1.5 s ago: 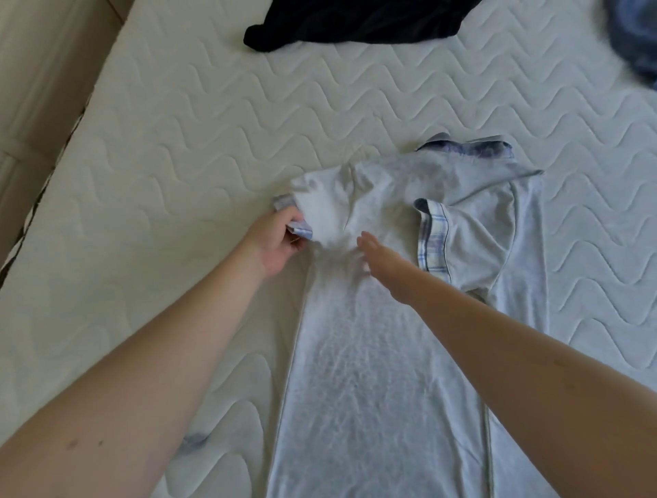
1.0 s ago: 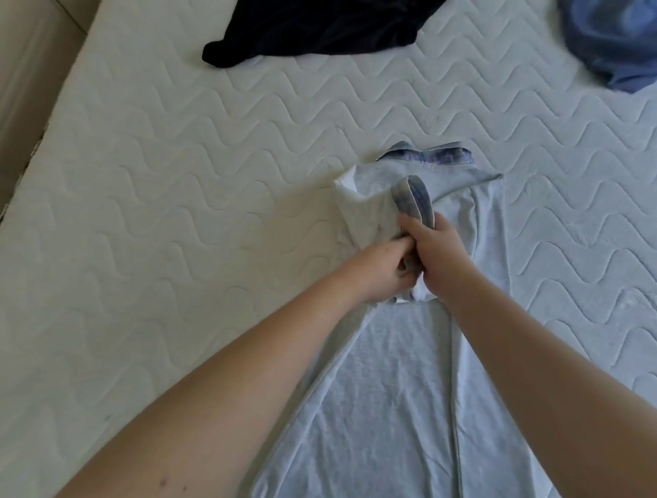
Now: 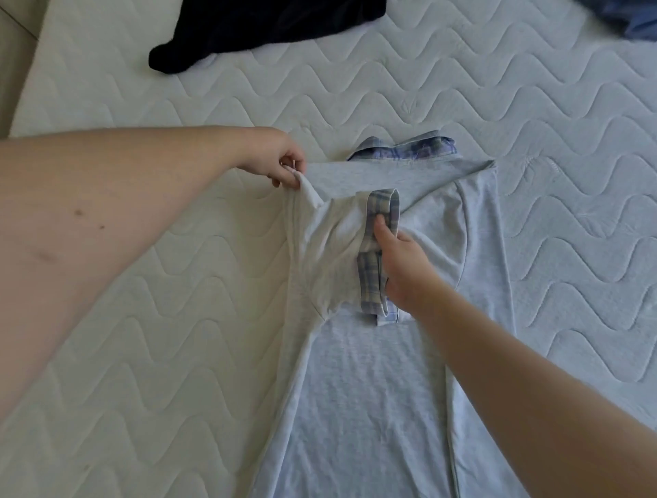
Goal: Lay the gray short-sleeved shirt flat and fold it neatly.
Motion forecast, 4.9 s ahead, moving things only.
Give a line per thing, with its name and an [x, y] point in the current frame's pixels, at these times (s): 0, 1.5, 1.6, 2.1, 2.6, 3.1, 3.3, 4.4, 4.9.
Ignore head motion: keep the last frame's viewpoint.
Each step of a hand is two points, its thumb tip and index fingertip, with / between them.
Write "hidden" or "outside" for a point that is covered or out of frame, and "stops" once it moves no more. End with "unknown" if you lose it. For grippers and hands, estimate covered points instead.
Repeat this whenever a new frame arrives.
gray short-sleeved shirt with plaid collar: [390, 339] [393, 357] [397, 352] [402, 391] [382, 416] [405, 430] [410, 416] [416, 428] [412, 404]
left hand: [294, 189]/[296, 186] [318, 218]/[305, 194] [299, 245]/[290, 244] [295, 425]/[293, 440] outside outside outside outside outside
right hand: [373, 216]/[357, 232] [406, 291]/[408, 294] [365, 324]/[367, 326] [320, 374]/[306, 386] [283, 435]/[278, 443] [349, 494]/outside outside outside outside

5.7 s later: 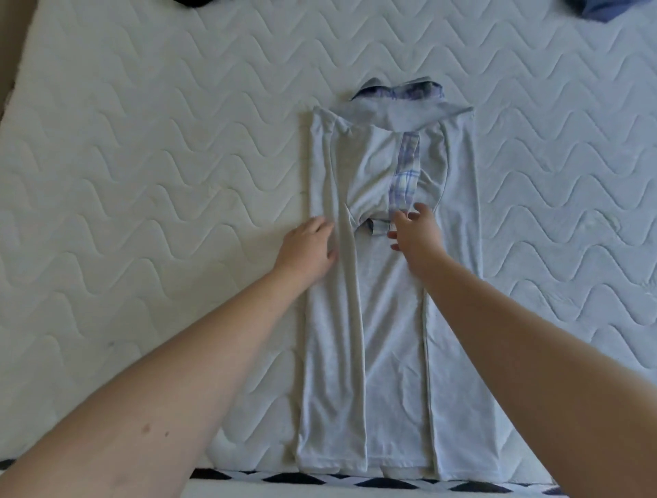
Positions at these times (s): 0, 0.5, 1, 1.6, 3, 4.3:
gray short-sleeved shirt with plaid collar: [392, 282] [398, 268] [397, 263] [395, 252] [400, 250] [388, 251]
left hand: [335, 248]/[330, 218] [356, 246]/[344, 196] [351, 211]/[339, 198] [327, 117]/[326, 113] [352, 167]/[362, 166] [319, 176]/[317, 151]
right hand: [399, 212]/[411, 206] [408, 189]/[410, 193] [412, 184]/[423, 181] [417, 139]/[415, 142] [422, 183]/[411, 169] [392, 212]/[391, 213]

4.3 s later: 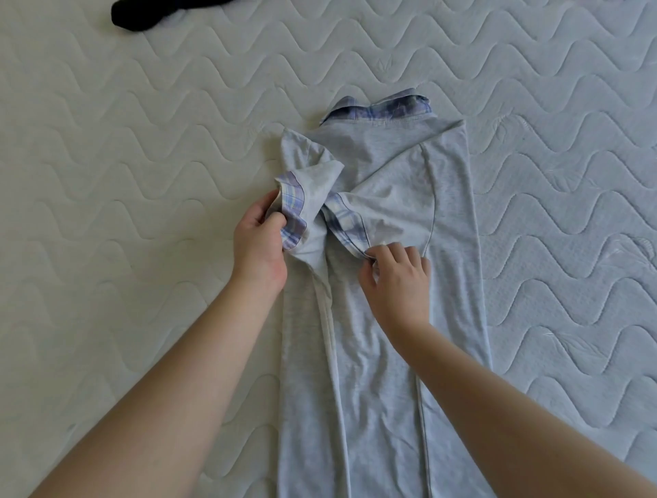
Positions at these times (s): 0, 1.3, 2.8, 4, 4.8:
gray short-sleeved shirt with plaid collar: [370, 308] [385, 304] [399, 300] [397, 303] [390, 332]
left hand: [283, 225]/[280, 194] [453, 158]/[436, 146] [482, 137]/[457, 143] [421, 301]/[409, 320] outside
right hand: [373, 260]/[372, 260] [471, 261]/[477, 261] [485, 285]/[488, 301] [416, 428]/[415, 381] outside

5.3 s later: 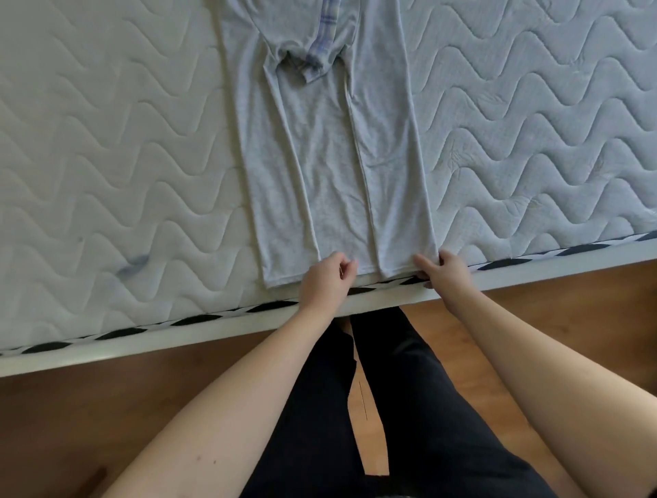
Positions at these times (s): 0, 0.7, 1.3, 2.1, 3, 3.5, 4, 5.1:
gray short-sleeved shirt with plaid collar: [328, 123] [324, 122] [330, 132] [328, 134] [330, 139] [330, 137] [331, 136] [355, 250]
left hand: [353, 259]/[344, 274] [288, 273]/[266, 277] [275, 297]/[251, 294] [313, 291]/[314, 278] [288, 303]/[300, 279] [288, 266]/[294, 261] [277, 284]/[292, 272] [274, 380]/[309, 352]
right hand: [415, 254]/[419, 258] [411, 250]/[412, 252] [426, 262]/[447, 256] [399, 289]/[391, 276] [398, 285]/[392, 264] [379, 286]/[391, 261] [414, 271]/[402, 264] [503, 348]/[469, 335]

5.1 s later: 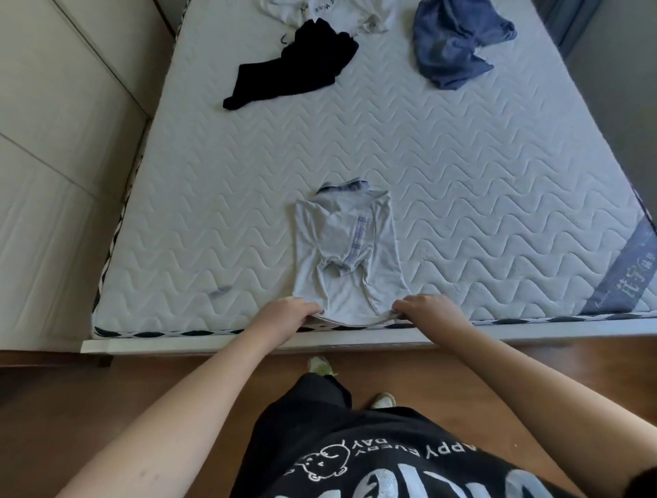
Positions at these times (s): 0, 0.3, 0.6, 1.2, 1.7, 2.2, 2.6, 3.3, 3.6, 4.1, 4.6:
gray short-sleeved shirt with plaid collar: [347, 257] [336, 227] [333, 220] [341, 222] [345, 230] [346, 234] [342, 214] [337, 158] [341, 214] stops
left hand: [304, 312]/[321, 307] [300, 266]/[312, 264] [301, 220]/[307, 218] [311, 188]/[314, 189] [319, 193]/[314, 188] [322, 203]/[319, 200] [320, 185]/[318, 178] [304, 178]/[306, 168] [315, 257]/[319, 252] [334, 260]/[329, 243] [325, 239]/[329, 239]
right hand: [410, 311]/[397, 308] [389, 258]/[378, 257] [369, 210]/[368, 207] [364, 180]/[366, 182] [363, 183]/[366, 180] [365, 197]/[368, 185] [371, 179]/[367, 163] [377, 173]/[373, 166] [384, 257]/[376, 247] [360, 249]/[367, 238] [363, 233]/[365, 243]

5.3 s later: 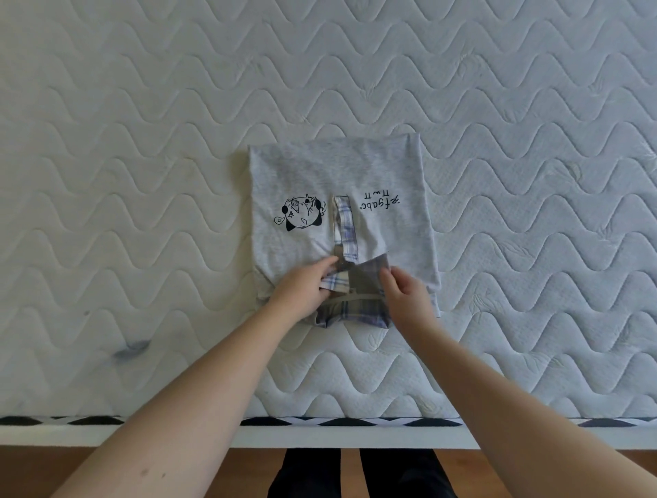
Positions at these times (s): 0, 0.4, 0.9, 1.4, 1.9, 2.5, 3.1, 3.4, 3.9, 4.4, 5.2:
left hand: [327, 287]/[337, 258] [318, 255]/[318, 268] [346, 275]/[343, 260] [392, 303]/[388, 293] [400, 261]/[392, 251] [381, 287]/[384, 281] [326, 288]/[317, 273] [310, 315]/[294, 322] [291, 303]/[289, 293] [303, 323]/[300, 304] [329, 274]/[331, 262]
right hand: [384, 270]/[388, 294] [362, 265]/[361, 267] [392, 277]/[396, 270] [396, 315]/[401, 305] [410, 295]/[405, 301] [396, 310]/[410, 302] [412, 314]/[422, 311] [397, 318]/[398, 316] [415, 299]/[400, 299] [407, 319]/[420, 301] [381, 272]/[375, 267]

